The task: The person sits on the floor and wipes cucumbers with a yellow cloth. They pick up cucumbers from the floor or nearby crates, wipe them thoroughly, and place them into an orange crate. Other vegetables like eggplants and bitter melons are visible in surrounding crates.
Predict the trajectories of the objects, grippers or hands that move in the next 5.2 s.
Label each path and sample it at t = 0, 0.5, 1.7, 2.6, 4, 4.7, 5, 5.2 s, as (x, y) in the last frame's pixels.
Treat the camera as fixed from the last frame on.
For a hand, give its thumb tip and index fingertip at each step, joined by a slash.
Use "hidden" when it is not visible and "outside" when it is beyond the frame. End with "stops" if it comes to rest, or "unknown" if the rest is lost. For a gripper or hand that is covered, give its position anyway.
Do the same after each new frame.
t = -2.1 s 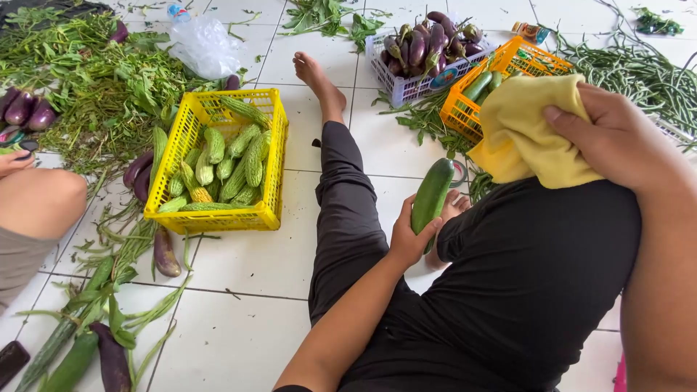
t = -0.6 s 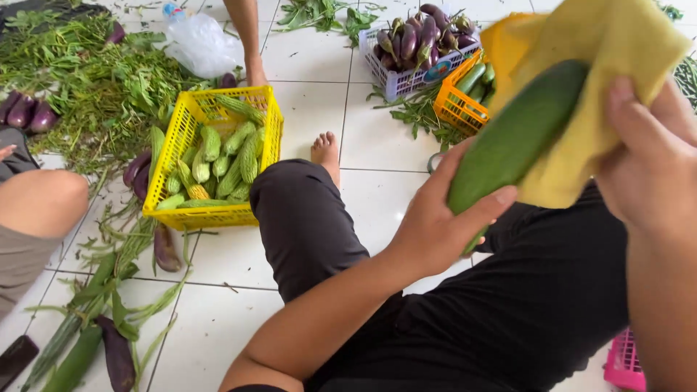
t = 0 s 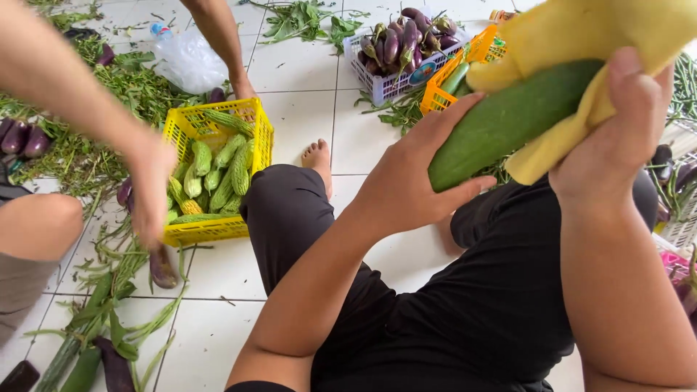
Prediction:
green cucumber: (514, 122) (492, 107) (451, 118) (480, 142) (389, 144) (394, 122) (422, 135) (380, 101)
yellow cloth: (577, 54) (575, 67) (534, 76) (521, 75) (394, 85) (418, 95) (464, 72) (404, 110)
left hand: (484, 188)/(480, 100) (476, 166)/(454, 94) (438, 126)/(448, 102) (471, 151)/(475, 126) (365, 110)/(385, 107) (396, 112)/(392, 111) (424, 133)/(424, 123) (376, 114)/(377, 105)
right hand: (622, 72)/(613, 17) (637, 93)/(585, 36) (477, 98)/(498, 74) (577, 69)/(546, 49) (387, 134)/(377, 113) (411, 132)/(417, 102) (455, 96)/(446, 80) (405, 153)/(394, 119)

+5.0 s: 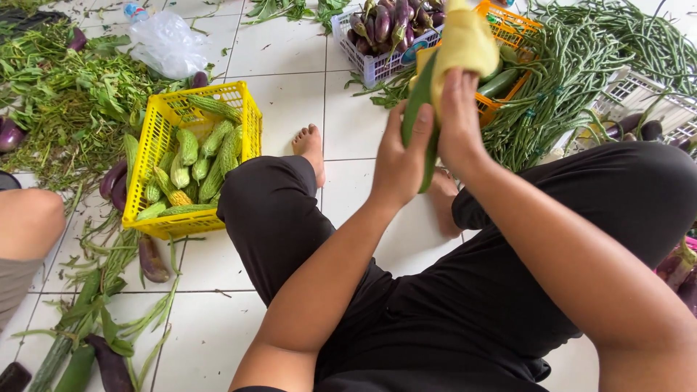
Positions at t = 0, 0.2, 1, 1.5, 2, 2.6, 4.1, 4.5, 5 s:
green cucumber: (420, 118) (377, 80) (393, 83) (374, 90) (430, 127) (437, 147) (421, 225) (457, 165) (453, 149)
yellow cloth: (466, 49) (403, 90) (436, 117) (422, 158) (462, 85) (437, 105) (467, 164) (451, 128) (441, 113)
left hand: (424, 115)/(423, 104) (373, 94)/(372, 84) (355, 98)/(370, 86) (386, 88)/(370, 80) (443, 133)/(421, 95) (455, 166)/(435, 144) (469, 205)/(469, 178) (472, 179)/(463, 141) (456, 160)/(418, 140)
right hand: (457, 76)/(446, 58) (404, 137)/(391, 100) (450, 75)/(434, 66) (423, 96)/(403, 96) (502, 74)/(430, 64) (442, 89)/(454, 62) (493, 102)/(513, 133) (489, 82)/(472, 102) (485, 70)/(472, 89)

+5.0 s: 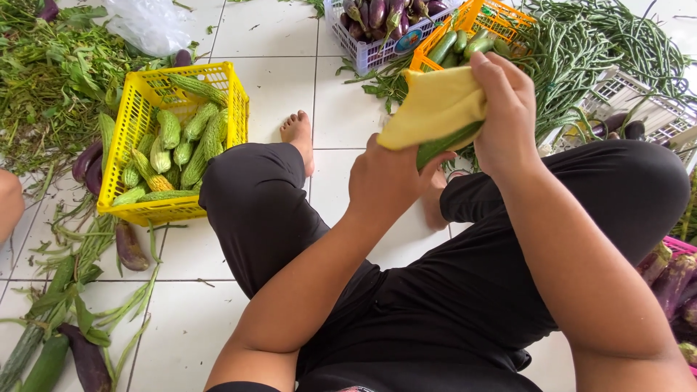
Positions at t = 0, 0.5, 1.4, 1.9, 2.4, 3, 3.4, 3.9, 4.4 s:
green cucumber: (446, 144) (445, 142) (406, 205) (390, 230) (373, 201) (348, 168) (361, 196) (360, 188) (354, 163)
yellow cloth: (436, 106) (500, 128) (432, 158) (374, 195) (363, 165) (344, 179) (351, 154) (369, 142) (366, 189)
left hand: (449, 155)/(411, 134) (435, 169)/(437, 105) (433, 197)/(408, 128) (406, 228)/(409, 206) (389, 210)/(381, 206) (375, 206)/(372, 209) (380, 213)/(372, 199) (368, 206)/(347, 185) (344, 158)/(351, 147)
right hand: (483, 62)/(468, 82) (549, 57)/(518, 98) (451, 126)/(441, 109) (370, 169)/(373, 161) (367, 157)/(373, 125) (357, 184)/(368, 145) (351, 156)/(368, 117) (381, 136)/(391, 122) (370, 173)/(371, 181)

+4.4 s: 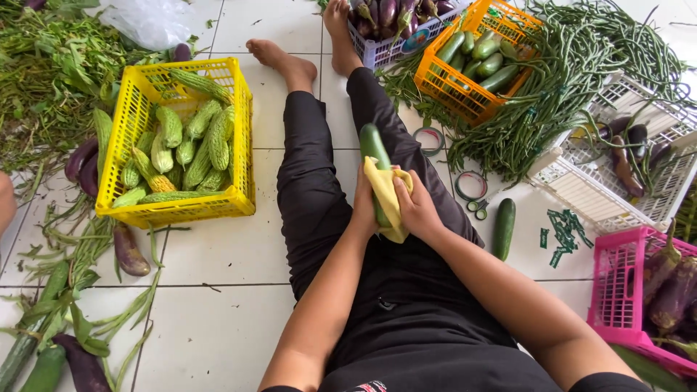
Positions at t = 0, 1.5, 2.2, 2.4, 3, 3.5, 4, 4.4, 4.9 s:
green cucumber: (377, 169) (352, 179) (365, 184) (385, 196) (384, 176) (354, 173) (338, 175) (382, 184) (383, 206)
yellow cloth: (389, 196) (356, 170) (356, 176) (380, 146) (414, 149) (385, 177) (400, 178) (378, 177) (393, 170)
left hand: (368, 164)/(372, 152) (336, 173)/(352, 170) (362, 175)/(366, 167) (379, 176)/(380, 164) (340, 168)/(360, 166) (346, 169)/(349, 154) (319, 165)/(344, 166) (381, 184)/(375, 177) (382, 196)/(391, 186)
right hand: (394, 179)/(393, 187) (347, 201)/(354, 175) (361, 190)/(369, 157) (386, 150)/(392, 138) (434, 129)/(433, 138) (390, 156)/(388, 165) (432, 140)/(416, 149) (388, 159)/(393, 127) (394, 148)/(403, 161)

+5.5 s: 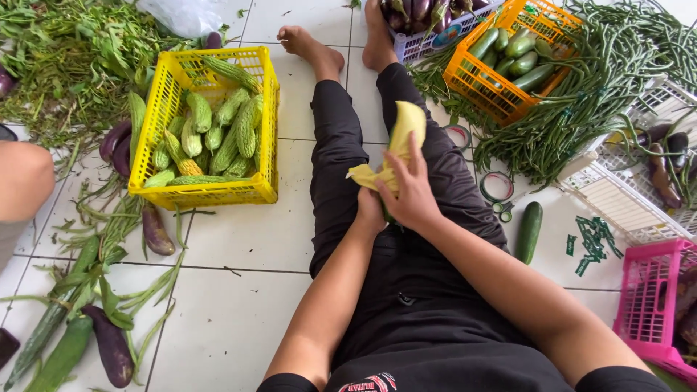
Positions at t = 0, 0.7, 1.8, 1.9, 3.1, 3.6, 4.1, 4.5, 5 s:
green cucumber: (388, 207) (399, 190) (413, 195) (405, 196) (399, 205) (420, 199) (387, 162) (412, 181) (439, 186)
yellow cloth: (394, 149) (414, 138) (426, 153) (419, 156) (417, 162) (447, 158) (415, 175) (410, 176) (452, 158)
left hand: (373, 172)/(397, 166) (360, 172)/(398, 157) (392, 173)/(418, 174) (386, 173)/(412, 174) (377, 176)/(410, 177) (365, 174)/(426, 182) (382, 170)/(397, 182) (402, 187)/(402, 176) (438, 210)/(420, 183)
right hand: (377, 182)/(382, 151) (413, 165)/(412, 143) (429, 157)/(438, 144) (411, 171)/(417, 147) (400, 183)/(420, 139) (477, 151)/(467, 164) (416, 177)/(418, 186) (415, 172)/(409, 183) (456, 157)/(470, 152)

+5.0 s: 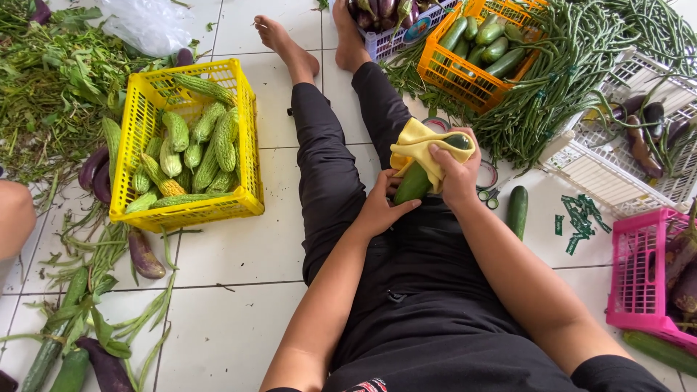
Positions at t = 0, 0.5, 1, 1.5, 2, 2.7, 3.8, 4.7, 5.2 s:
green cucumber: (419, 176) (397, 189) (397, 173) (399, 183) (389, 192) (382, 174) (393, 147) (414, 106) (425, 104)
yellow cloth: (428, 147) (414, 154) (407, 154) (421, 160) (407, 177) (414, 188) (410, 192) (411, 124) (423, 144)
left hand: (421, 201)/(401, 174) (412, 198)/(394, 171) (415, 206)/(398, 171) (408, 198)/(389, 168) (411, 207)/(398, 192) (391, 180)/(343, 163) (381, 149)/(385, 125) (407, 96)/(415, 109) (405, 130)/(403, 124)
right hand: (432, 145)/(446, 139) (400, 165)/(401, 141) (398, 168)/(407, 129) (426, 157)/(427, 162) (405, 170)/(412, 171) (406, 186)/(413, 169) (407, 182)/(400, 153) (414, 114)/(431, 82) (426, 112)/(428, 112)

